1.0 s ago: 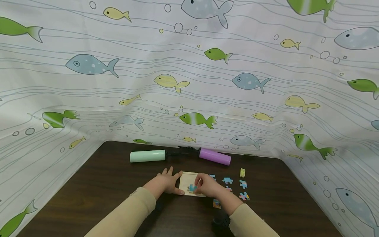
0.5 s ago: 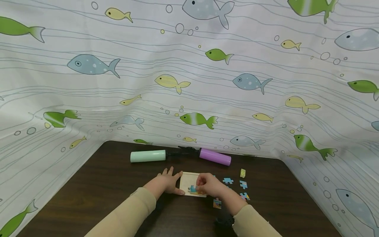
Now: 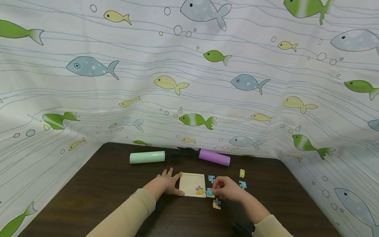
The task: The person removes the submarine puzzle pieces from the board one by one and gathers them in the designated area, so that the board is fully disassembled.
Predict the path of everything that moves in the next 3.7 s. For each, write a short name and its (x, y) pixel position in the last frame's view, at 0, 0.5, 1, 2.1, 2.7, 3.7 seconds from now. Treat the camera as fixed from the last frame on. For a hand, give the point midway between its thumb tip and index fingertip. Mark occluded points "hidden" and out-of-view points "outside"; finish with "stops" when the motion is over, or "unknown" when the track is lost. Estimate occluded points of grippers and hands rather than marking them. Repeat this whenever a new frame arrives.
blue puzzle piece with orange edge: (210, 193) (231, 205) (231, 206) hidden hidden (232, 206)
orange and yellow corner puzzle piece: (200, 191) (200, 191) (200, 191) (200, 190) (200, 190) (212, 191)
right hand: (210, 192) (231, 204) (232, 205) (197, 193) (196, 192) (211, 188)

